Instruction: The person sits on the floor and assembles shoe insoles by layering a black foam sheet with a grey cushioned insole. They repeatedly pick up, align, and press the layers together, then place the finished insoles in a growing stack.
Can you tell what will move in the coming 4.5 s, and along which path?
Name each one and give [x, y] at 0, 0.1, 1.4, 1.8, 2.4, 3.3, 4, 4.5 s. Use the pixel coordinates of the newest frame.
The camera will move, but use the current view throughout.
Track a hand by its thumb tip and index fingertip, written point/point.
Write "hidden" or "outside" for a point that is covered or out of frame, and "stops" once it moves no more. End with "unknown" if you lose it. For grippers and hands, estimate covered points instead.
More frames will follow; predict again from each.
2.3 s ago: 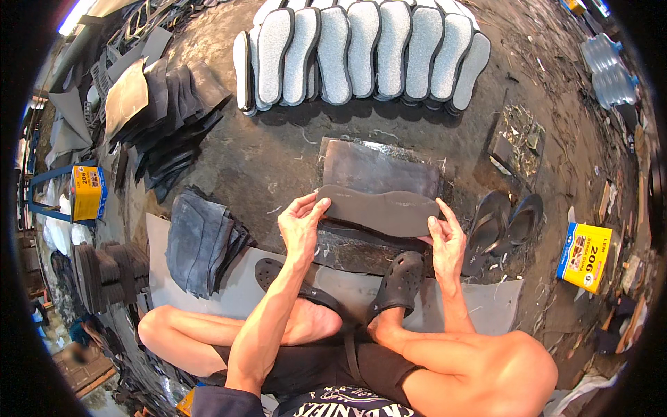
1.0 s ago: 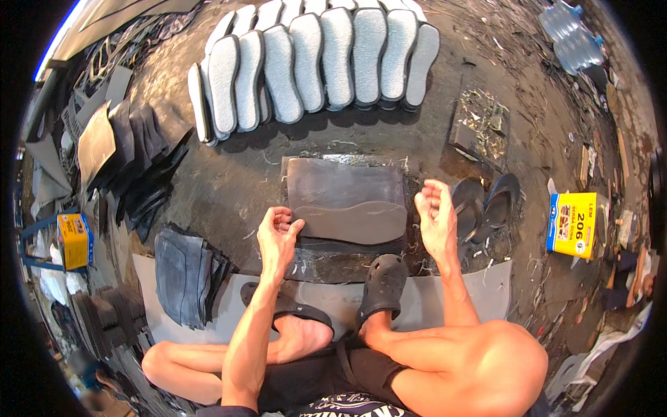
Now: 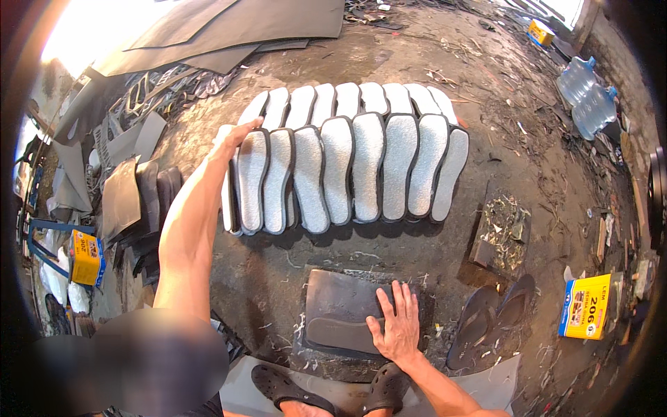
black foam sheet: [349, 302] [349, 302] [349, 302] [349, 302] [349, 302] [377, 323] [365, 329] [363, 292]
grey cushioned insole with black back: [253, 107] [257, 109] [210, 282] [256, 328] [360, 351] [497, 309] [493, 321] [360, 318]
grey cushioned insole with black back: hidden hidden [390, 149] [316, 108] stops
left hand: [264, 114]/[257, 127] [268, 109]/[262, 125] [228, 339]/[237, 315] [306, 386]/[295, 347] [304, 347]/[294, 330] [349, 334]/[357, 326] [345, 342]/[356, 333] [316, 318]/[299, 304]
right hand: [369, 319]/[381, 291] [371, 320]/[383, 291] [400, 193]/[398, 179] [327, 148]/[320, 153] [415, 347]/[414, 330] [490, 327]/[487, 310] [484, 326]/[479, 307] [414, 316]/[423, 303]

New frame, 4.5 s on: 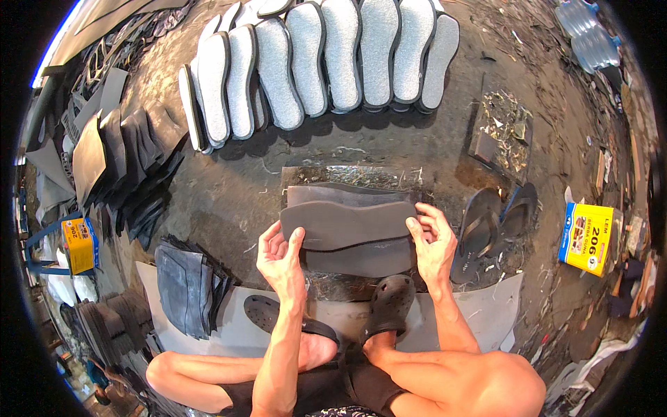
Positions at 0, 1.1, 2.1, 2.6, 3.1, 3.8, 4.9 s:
grey cushioned insole with black back: [354, 260] [354, 260] [344, 281] [57, 199] hidden hidden hidden
black foam sheet: [349, 196] [349, 196] [364, 233] [72, 171] stops
grey cushioned insole with black back: [349, 224] [353, 215] [359, 210] [60, 177] hidden hidden hidden
black foam sheet: [183, 290] [183, 290] [183, 290] [183, 290] [183, 290] hidden [382, 231]
left hand: [300, 230]/[280, 217] [305, 224]/[291, 217] [297, 227]/[288, 216] [68, 224]/[57, 215] [182, 271]/[167, 266] [289, 330]/[277, 314] [229, 110]/[198, 115]
right hand: [410, 220]/[419, 204] [405, 217]/[422, 205] [424, 216]/[422, 201] [362, 222]/[357, 219] [346, 246]/[344, 243] [278, 300]/[299, 309] [411, 254]/[405, 236]

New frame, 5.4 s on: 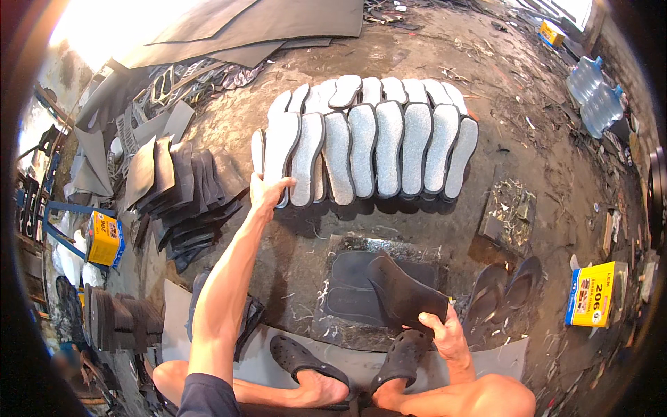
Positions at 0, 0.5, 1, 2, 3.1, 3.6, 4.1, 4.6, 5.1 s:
black foam sheet: [406, 292] [299, 273] [311, 224] [310, 239] [335, 243] [334, 263] [338, 273] [382, 271] [399, 265]
grey cushioned insole with black back: [280, 148] [272, 157] [199, 87] [322, 131] [263, 227] stops
grey cushioned insole with black back: [306, 158] [306, 158] [306, 158] hidden [315, 161] [335, 159] [348, 160] [335, 172] [334, 174]
left hand: [293, 180]/[268, 176] [304, 185]/[277, 181] [223, 114]/[219, 126] [337, 162]/[323, 169] [288, 202]/[296, 202] [348, 192]/[327, 188] [363, 208]/[343, 186] [359, 221]/[356, 202] [352, 215]/[350, 197]
right hand: [421, 315]/[418, 303] [318, 203]/[326, 206] [310, 202]/[317, 207] [334, 209]/[332, 201] [344, 206]/[342, 200] [338, 222]/[368, 203] [363, 229]/[369, 227] [383, 228]/[382, 231] [388, 217]/[388, 224]

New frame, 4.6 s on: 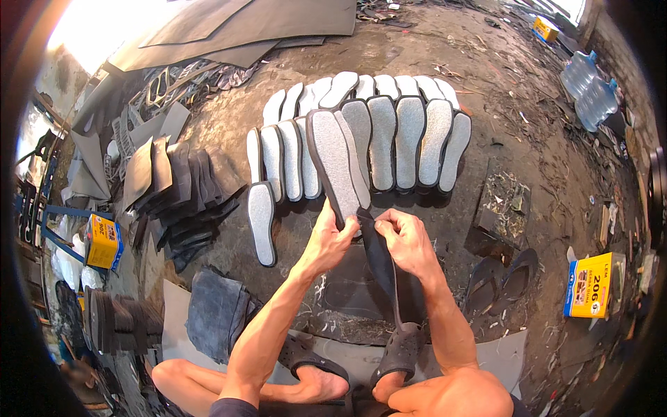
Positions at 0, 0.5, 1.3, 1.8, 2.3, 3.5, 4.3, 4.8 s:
black foam sheet: [380, 263] [397, 259] [432, 254] [357, 208] [344, 225] [402, 273] [382, 309] [386, 319]
grey cushioned insole with black back: [332, 167] [331, 169] [302, 176] [288, 133] [264, 173] [368, 286] stops
grey cushioned insole with black back: [353, 158] [353, 158] [353, 158] [338, 145] [340, 158] stops
left hand: [357, 215]/[353, 196] [350, 209]/[347, 192] [302, 204]/[314, 194] [258, 127]/[282, 134] [244, 202]/[260, 199] [326, 261]/[335, 247] [327, 311]/[330, 309] [331, 316]/[330, 316]
right hand: [381, 221]/[380, 224] [386, 211]/[386, 218] [445, 217]/[438, 209] [348, 175]/[344, 152] [350, 193]/[352, 173] [421, 259]/[423, 250] [436, 297]/[433, 289] [436, 305]/[437, 302]

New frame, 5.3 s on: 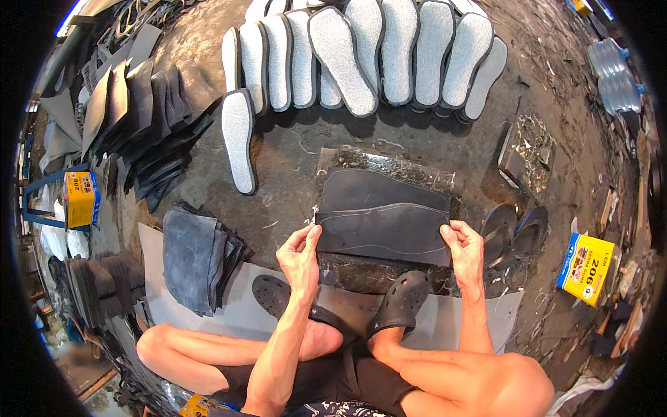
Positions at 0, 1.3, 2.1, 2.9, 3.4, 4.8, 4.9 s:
black foam sheet: [382, 232] [374, 239] [377, 234] [365, 230] [367, 226] [90, 133] [90, 133]
left hand: [318, 228]/[316, 226] [311, 224]/[310, 227] [316, 219]/[312, 222] [342, 230]/[337, 197] [333, 226]/[311, 202] [188, 228]/[169, 222] [198, 242]/[176, 234]
right hand: [443, 229]/[443, 229] [437, 237]/[439, 239] [435, 225]/[454, 231] [383, 231]/[395, 195] [384, 232]/[397, 193] [383, 249]/[383, 238] [376, 251]/[375, 241]

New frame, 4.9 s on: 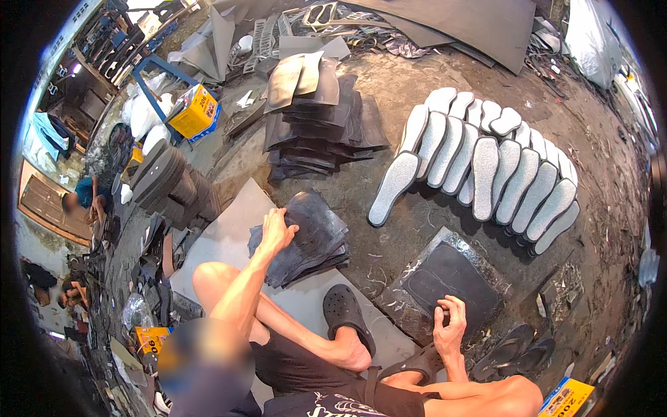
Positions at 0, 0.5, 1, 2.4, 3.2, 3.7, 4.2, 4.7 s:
black foam sheet: [304, 236] [303, 235] [305, 236] [473, 275] [503, 287] [486, 284] [455, 291] [455, 291]
left hand: [299, 229]/[283, 210] [289, 221]/[276, 209] [290, 224]/[279, 223] [334, 241]/[341, 226] [449, 287]/[449, 274] [432, 267]/[446, 263] [410, 279]/[422, 275] [493, 139]/[469, 108]
right hand: [439, 310]/[441, 303] [413, 304]/[414, 296] [386, 292]/[386, 286] [484, 299]/[486, 270] [528, 302]/[538, 285] [520, 314]/[522, 302] [504, 280]/[510, 269] [439, 286]/[439, 279]

